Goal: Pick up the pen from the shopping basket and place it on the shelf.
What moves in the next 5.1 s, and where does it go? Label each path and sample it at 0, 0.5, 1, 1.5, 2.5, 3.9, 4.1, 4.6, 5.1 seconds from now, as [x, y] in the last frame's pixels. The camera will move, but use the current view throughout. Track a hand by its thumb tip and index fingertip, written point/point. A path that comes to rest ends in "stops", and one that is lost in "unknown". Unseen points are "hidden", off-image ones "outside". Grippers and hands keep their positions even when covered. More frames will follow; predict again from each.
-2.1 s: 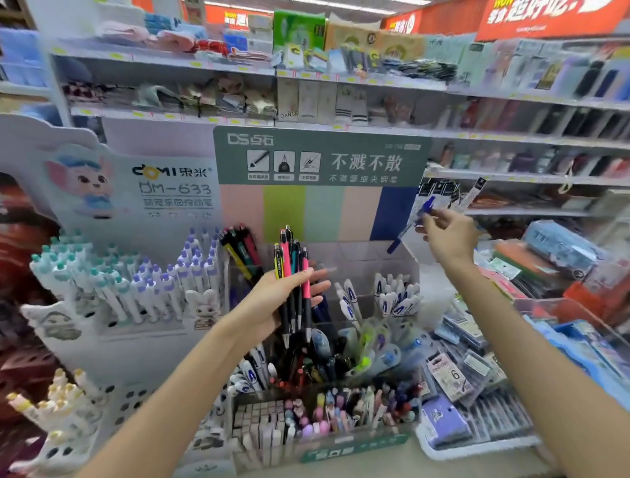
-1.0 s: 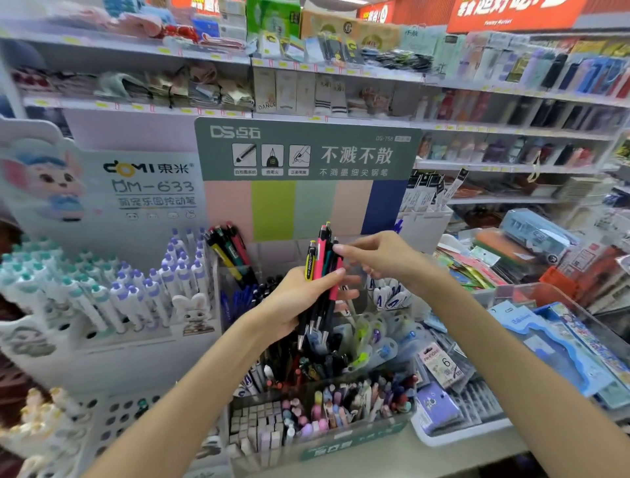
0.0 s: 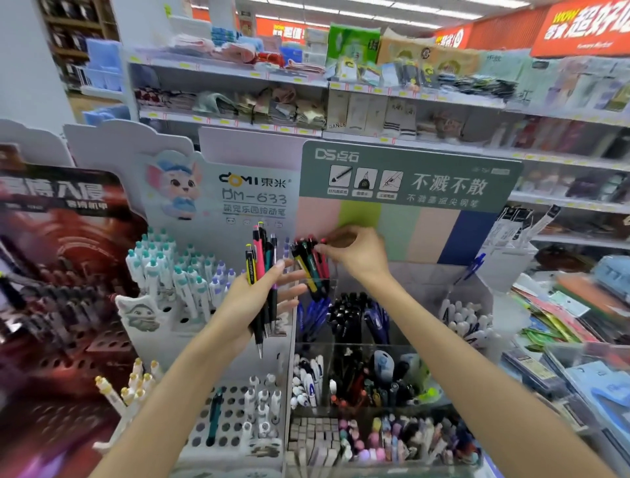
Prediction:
bunch of yellow, pink and teal pens: [262, 281] [273, 281] [281, 275] [283, 278] [281, 270] [267, 283] [283, 283] [255, 274] [258, 290]
purple pen with black grip: hidden [286, 278] [360, 234] [320, 264] hidden hidden hidden hidden hidden
teal pen with black grip: hidden hidden [290, 262] [291, 274] [342, 235] [315, 264] stops
yellow pen with black grip: hidden hidden hidden hidden [293, 244] [279, 252] [302, 259] [348, 237] [324, 260]
pink pen with black grip: hidden hidden hidden hidden [276, 253] [264, 266] [285, 265] [258, 259] [264, 276]
yellow pen with black grip: [253, 291] [263, 293] [276, 283] [273, 288] [276, 280] [259, 291] [278, 295] [254, 284] [255, 298]
left hand: [284, 260]/[295, 261] [297, 259]/[309, 274] [304, 254]/[315, 259] [299, 258]/[298, 272] [297, 248]/[315, 252] [283, 254]/[300, 262] [306, 260]/[321, 269] [275, 251]/[292, 255] [276, 267]/[269, 282]
right hand: [313, 245]/[324, 242] [314, 231]/[323, 240] [377, 213]/[368, 215] [316, 256]/[324, 253] [370, 209]/[372, 204] [318, 245]/[320, 242] [311, 233]/[308, 252] [351, 222]/[357, 205] [320, 246]/[328, 246]

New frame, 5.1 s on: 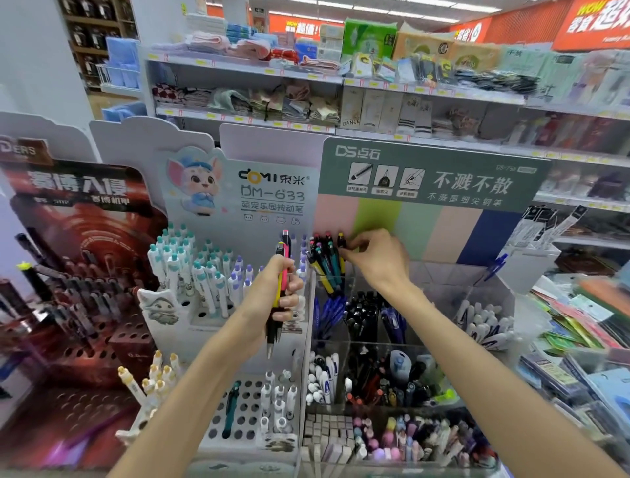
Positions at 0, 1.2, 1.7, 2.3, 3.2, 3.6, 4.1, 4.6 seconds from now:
pink pen with black grip: [285, 274] [352, 260] [344, 264] hidden hidden hidden hidden hidden
yellow pen with black grip: [276, 296] [291, 282] [324, 226] [339, 273] hidden hidden hidden hidden
left hand: [296, 265]/[290, 281] [300, 242]/[296, 267] [327, 205]/[310, 188] [339, 245]/[335, 241] outside outside outside outside
right hand: [339, 244]/[345, 245] [349, 248]/[358, 229] [367, 244]/[370, 240] [381, 271]/[376, 270] outside unknown

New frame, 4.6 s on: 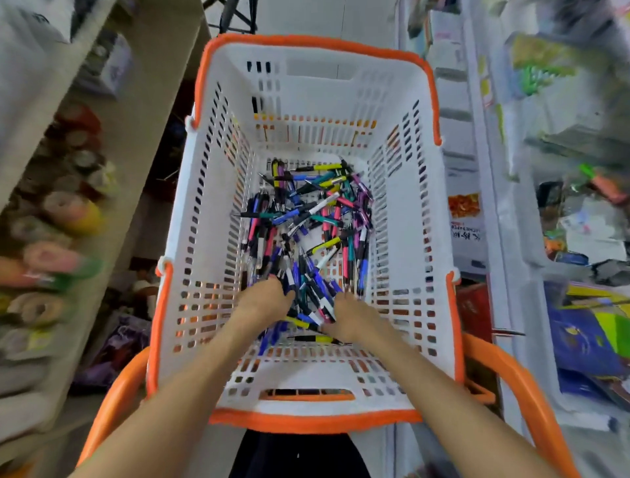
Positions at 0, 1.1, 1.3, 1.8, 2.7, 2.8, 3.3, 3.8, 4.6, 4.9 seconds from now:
bunch of blue, white and pink pens: hidden [320, 281] [313, 265] [314, 272] [286, 235] [288, 243] [299, 283] [290, 262] [286, 267] [292, 276]
left hand: [292, 289]/[274, 290] [285, 236]/[284, 283] [301, 221]/[312, 267] [322, 246]/[326, 269] [302, 222]/[309, 220] [302, 227]/[312, 228] [333, 284]/[323, 294] [305, 240]/[312, 256] [313, 244]/[313, 257] [303, 243]/[319, 256]
right hand: [319, 324]/[339, 298] [308, 282]/[309, 291] [294, 263]/[293, 270] [295, 279]/[287, 278] [338, 232]/[303, 247] [331, 221]/[314, 242] [326, 218]/[317, 218] [323, 237]/[318, 243] [325, 230]/[317, 238] [355, 200]/[352, 206]

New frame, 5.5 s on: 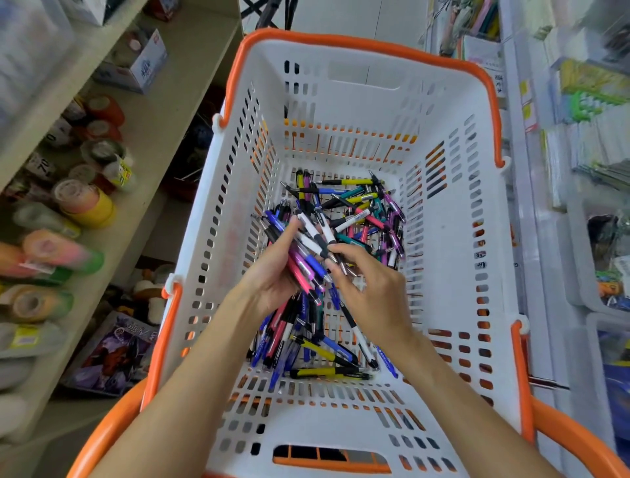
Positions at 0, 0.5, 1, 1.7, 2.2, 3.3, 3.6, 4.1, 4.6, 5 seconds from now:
bunch of blue, white and pink pens: [305, 254] [305, 274] [314, 313] [312, 318] [300, 266] [292, 226] [213, 293] hidden hidden hidden
pink pen with black grip: hidden hidden hidden [332, 283] [341, 187] [309, 226] [246, 282] outside hidden hidden
purple pen with black grip: hidden hidden hidden [340, 286] [337, 196] hidden hidden outside hidden hidden
left hand: [303, 220]/[328, 235] [336, 247]/[340, 265] [364, 311]/[333, 318] [344, 325]/[317, 328] [304, 236]/[314, 245] [313, 207]/[332, 204] [253, 253]/[280, 265] unknown
right hand: [328, 261]/[330, 241] [370, 218]/[360, 221] [345, 287]/[329, 270] [358, 261]/[352, 254] [374, 206]/[379, 190] [361, 229]/[311, 250] [282, 197]/[264, 228] outside unknown

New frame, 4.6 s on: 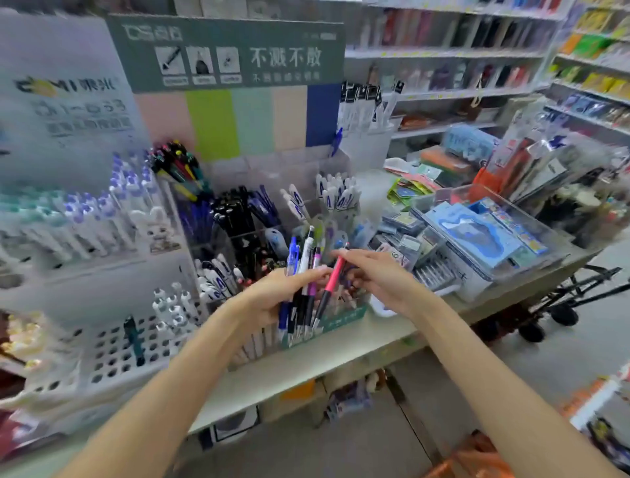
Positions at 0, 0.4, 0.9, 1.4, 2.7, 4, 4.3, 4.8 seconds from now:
bunch of blue, white and pink pens: [300, 284] [242, 231] [224, 202] [232, 188] [223, 174] [208, 186] [209, 183] [223, 182]
pink pen with black grip: [330, 287] [299, 171] [274, 125] [266, 143] [252, 110] stops
purple pen with black grip: [312, 288] [256, 232] [235, 200] [245, 192] [278, 156] [274, 151] stops
white pen with black grip: [304, 266] [227, 203] [217, 167] [224, 151] [216, 133] [251, 139] [254, 136] [244, 138]
white pen with black grip: hidden hidden hidden hidden hidden [215, 159] [220, 158] [263, 136]
left hand: [335, 269]/[333, 282] [261, 205]/[272, 210] [239, 171]/[252, 175] [250, 160]/[261, 174] [234, 153]/[239, 158] [223, 158]/[228, 162] [227, 155]/[233, 161] [234, 148]/[255, 155]
right hand: [338, 252]/[326, 258] [341, 171]/[330, 166] [282, 123]/[285, 116] [265, 136]/[279, 135] [267, 140]/[281, 131] [260, 136]/[262, 133] [259, 138]/[268, 137] [273, 114]/[268, 117]

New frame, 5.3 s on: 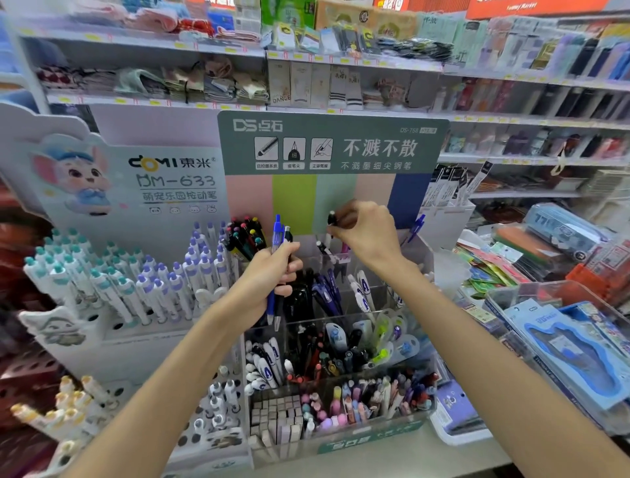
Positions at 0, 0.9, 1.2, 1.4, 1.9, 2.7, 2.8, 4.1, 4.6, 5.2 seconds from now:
bunch of blue, white and pink pens: [278, 271] [302, 215] [326, 201] [329, 220] [326, 225] [325, 228] [324, 231] hidden hidden hidden
white pen with black grip: [282, 276] [368, 229] [392, 238] [395, 243] [394, 238] [353, 231] [347, 236] hidden hidden hidden
left hand: [298, 245]/[294, 252] [321, 190]/[320, 219] [352, 192]/[321, 209] [352, 222]/[321, 224] [339, 231]/[330, 226] [350, 233]/[336, 233] [338, 244]/[324, 232] [351, 246]/[340, 227] [538, 466]/[536, 456] outside
right hand: [327, 227]/[333, 219] [384, 201]/[377, 203] [407, 211]/[399, 210] [409, 215]/[402, 216] [411, 210]/[403, 212] [341, 230]/[339, 226] [339, 227]/[348, 215] [392, 264]/[392, 243] outside outside

